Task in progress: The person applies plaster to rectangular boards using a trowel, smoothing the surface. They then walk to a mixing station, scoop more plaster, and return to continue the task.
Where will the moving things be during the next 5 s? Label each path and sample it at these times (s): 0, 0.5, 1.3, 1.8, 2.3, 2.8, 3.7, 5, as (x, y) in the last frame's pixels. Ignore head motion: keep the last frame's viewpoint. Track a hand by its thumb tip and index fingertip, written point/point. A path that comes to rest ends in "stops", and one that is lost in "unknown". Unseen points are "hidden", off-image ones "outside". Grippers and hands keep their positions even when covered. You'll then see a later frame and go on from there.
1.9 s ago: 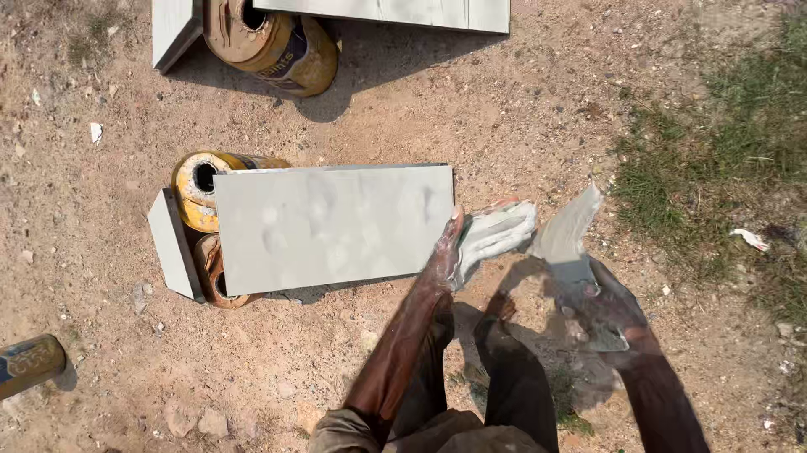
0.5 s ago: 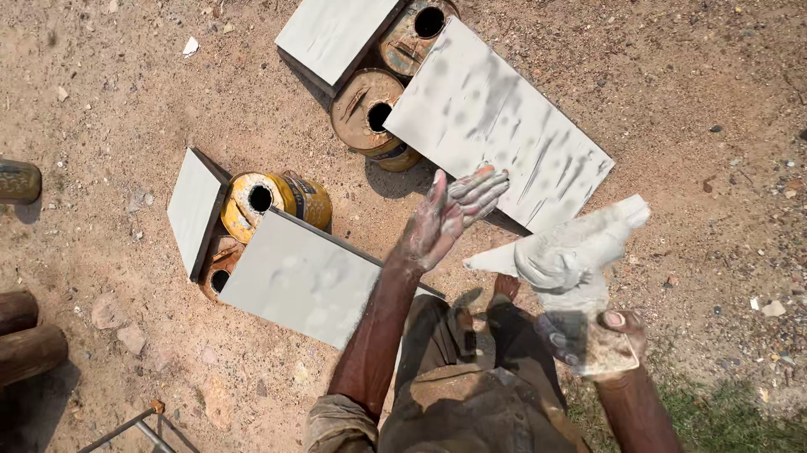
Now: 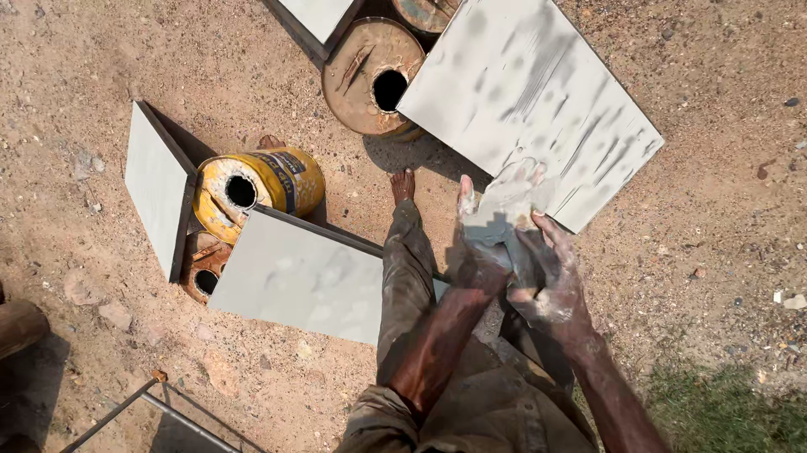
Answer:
wide metal putty scraper: (511, 245) (451, 156) (470, 155) (489, 90) outside outside (424, 93) (482, 142)
lump of grey plaster: (504, 201) (365, 73) (434, 102) (397, 78) (379, 154) (380, 152) (337, 141) (472, 113)
left hand: (461, 187)/(529, 175) (322, 30)/(390, 20) (435, 60)/(456, 79) (387, 36)/(422, 56) (368, 129)/(395, 145) (371, 127)/(396, 141) (324, 112)/(351, 125) (460, 66)/(475, 96)
right hand: (504, 289)/(522, 231) (445, 199)/(461, 157) (466, 174)/(479, 160) (480, 109)/(489, 96) (494, 17)/outside (490, 12)/outside (402, 114)/(435, 94) (472, 171)/(489, 154)

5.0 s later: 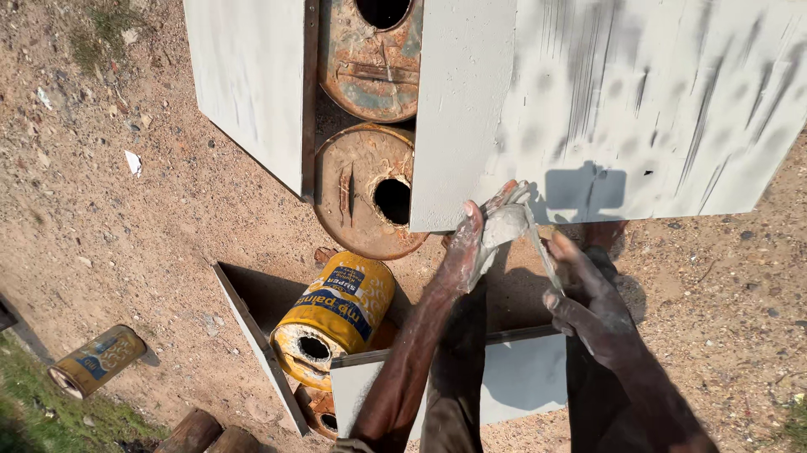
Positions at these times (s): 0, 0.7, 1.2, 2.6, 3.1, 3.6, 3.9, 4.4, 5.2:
wide metal putty scraper: (538, 242) (550, 13) (540, 16) (542, 268) (638, 90) (607, 19) (601, 32) (559, 185) (494, 294)
lump of grey plaster: (502, 229) (450, 275) (455, 277) (518, 243) (624, 67) (575, 3) (571, 14) (481, 310) (498, 259)
left hand: (450, 193)/(496, 185) (424, 253)/(458, 243) (427, 257)/(457, 250) (485, 223)/(517, 226) (506, 236)/(517, 231) (507, 283)/(523, 278) (509, 280)/(524, 279) (466, 296)/(477, 292) (463, 253)/(495, 248)
right hand: (544, 301)/(557, 251) (538, 70)/(565, 10) (528, 74)/(555, 14) (568, 313)/(547, 280) (637, 152)/(630, 108) (592, 69)/(626, 10) (587, 84)/(617, 25) (535, 219)/(567, 182) (500, 349)/(507, 302)

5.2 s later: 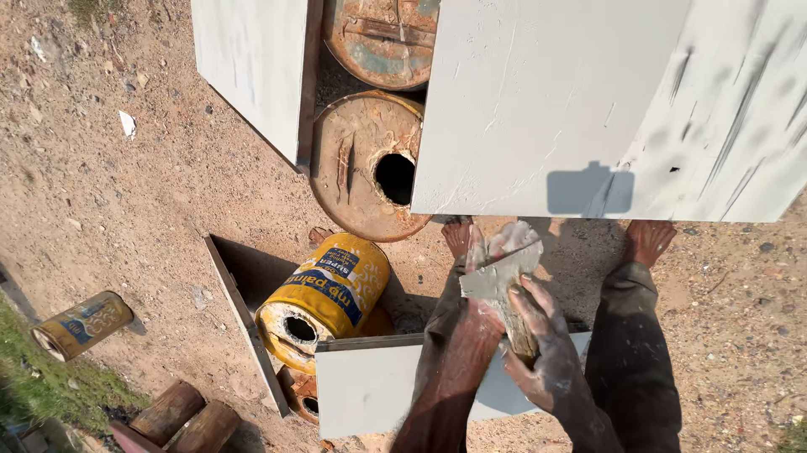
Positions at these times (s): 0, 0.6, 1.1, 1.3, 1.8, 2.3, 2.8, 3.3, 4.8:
wide metal putty scraper: (504, 287) (535, 30) outside outside (485, 47) (467, 267) (568, 294) (722, 234) (681, 81)
lump of grey plaster: (511, 249) (451, 278) (451, 315) (450, 313) (433, 316) (401, 306) (566, 240) (641, 240) (575, 298)
left hand: (472, 240)/(508, 237) (417, 246)/(454, 230) (420, 284)/(451, 277) (418, 283)/(449, 277) (404, 290)/(434, 280) (384, 287)/(415, 274) (498, 221)/(559, 208) (596, 184)/(661, 197) (561, 281)/(575, 278)
right hand: (508, 348)/(519, 297) (517, 100)/(550, 34) (476, 19)/outside (474, 19)/outside (475, 100)/(495, 44) (465, 313)/(474, 265) (606, 368)/(608, 298) (762, 301)/(723, 249) (656, 131)/(697, 81)

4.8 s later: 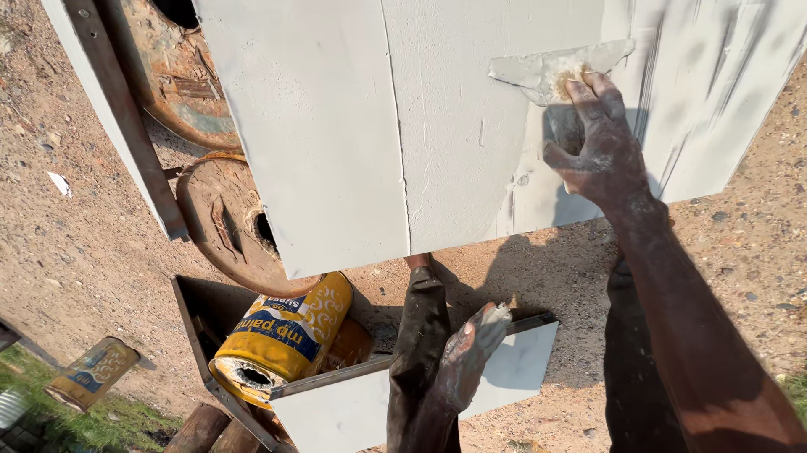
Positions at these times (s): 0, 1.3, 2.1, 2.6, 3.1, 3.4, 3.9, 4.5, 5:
wide metal putty scraper: (561, 83) (490, 334) outside outside (448, 292) (533, 343) (626, 407) outside (689, 8)
lump of grey plaster: (485, 337) (460, 294) (414, 357) (411, 368) (386, 398) (423, 338) (586, 330) (745, 440) outside
left hand: (465, 324)/(490, 309) (402, 276)/(440, 274) (378, 333)/(413, 316) (375, 335)/(413, 316) (354, 371)/(389, 345) (401, 320)/(429, 297) (495, 322)/(575, 261) (693, 310)/(715, 285) (531, 283)/(563, 266)
right hand: (543, 146)/(579, 80) (506, 404)/(501, 342) (382, 62)/outside (384, 67)/outside (451, 335)/(458, 286) (569, 418)/(534, 337) outside/(652, 418) outside (676, 83)/(723, 1)

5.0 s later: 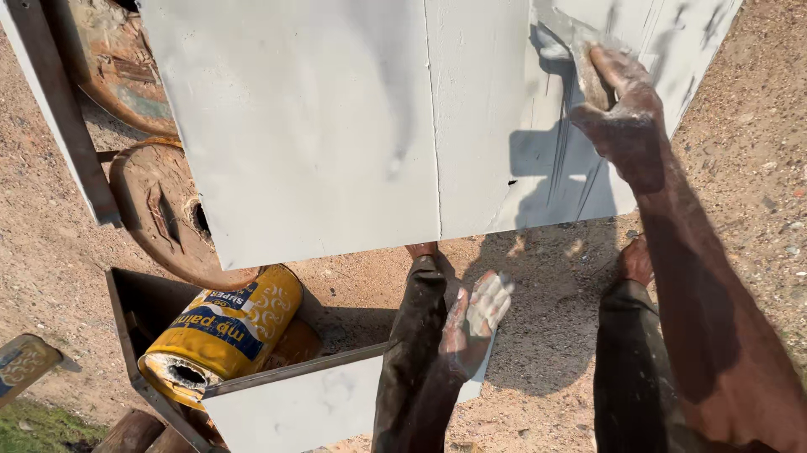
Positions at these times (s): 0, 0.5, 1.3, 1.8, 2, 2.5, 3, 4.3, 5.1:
wide metal putty scraper: (586, 53) (562, 32) (533, 209) (509, 262) (511, 304) (547, 303) (457, 16) (473, 258) (629, 343)
lump of grey plaster: (555, 38) (539, 23) (472, 296) (456, 300) (484, 301) (465, 295) (468, 281) (417, 363) (611, 283)
left hand: (461, 289)/(492, 274) (471, 277)/(499, 268) (450, 287)/(466, 273) (432, 292)/(443, 276) (448, 288)/(474, 274) (427, 270)/(463, 247) (442, 256)/(464, 240) (390, 334)/(416, 315) (552, 274)/(602, 236)
right hand: (578, 115)/(612, 50) (552, 72)/outside (516, 246)/(539, 205) (497, 290)/(519, 259) (506, 348)/(519, 300) (542, 334)/(552, 291) (445, 79)/(471, 8) (474, 300)/(480, 255) (643, 430)/(653, 355)

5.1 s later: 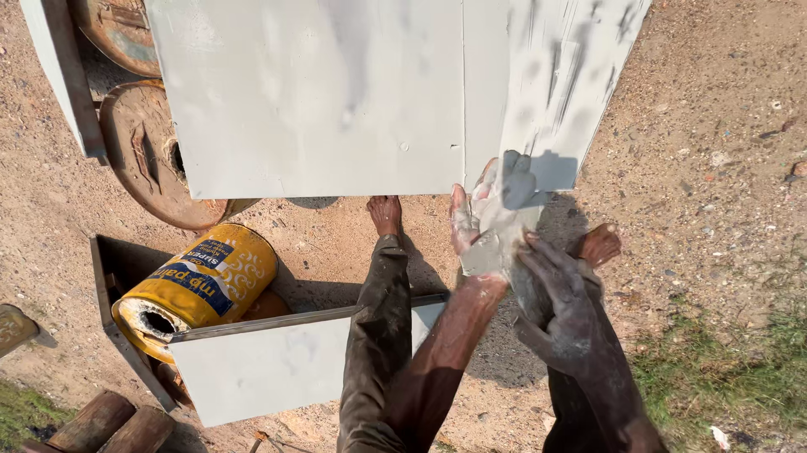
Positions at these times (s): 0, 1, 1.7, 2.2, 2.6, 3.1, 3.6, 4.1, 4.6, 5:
wide metal putty scraper: (511, 245) (550, 26) (539, 29) (526, 143) (498, 206) (522, 264) (607, 103) (586, 32) (585, 29) (562, 132)
lump of grey plaster: (504, 201) (464, 253) (458, 236) (444, 253) (442, 243) (499, 250) (606, 80) (499, 215) (491, 214) (489, 227)
left hand: (455, 188)/(502, 165) (444, 224)/(471, 232) (439, 215)/(465, 218) (424, 228)/(451, 239) (418, 219)/(444, 216) (457, 235)/(480, 229) (493, 216)/(502, 215) (488, 204)/(492, 209) (482, 206)/(485, 210) (474, 217)/(477, 218)
right hand: (515, 316)/(527, 254) (537, 70)/(563, 20) (528, 59)/(553, 16) (509, 176)/(537, 138) (481, 224)/(506, 199) (537, 295)/(526, 267) (594, 155)/(594, 112) (575, 66)/(603, 16) (571, 59)/(598, 16) (546, 166)/(571, 130)

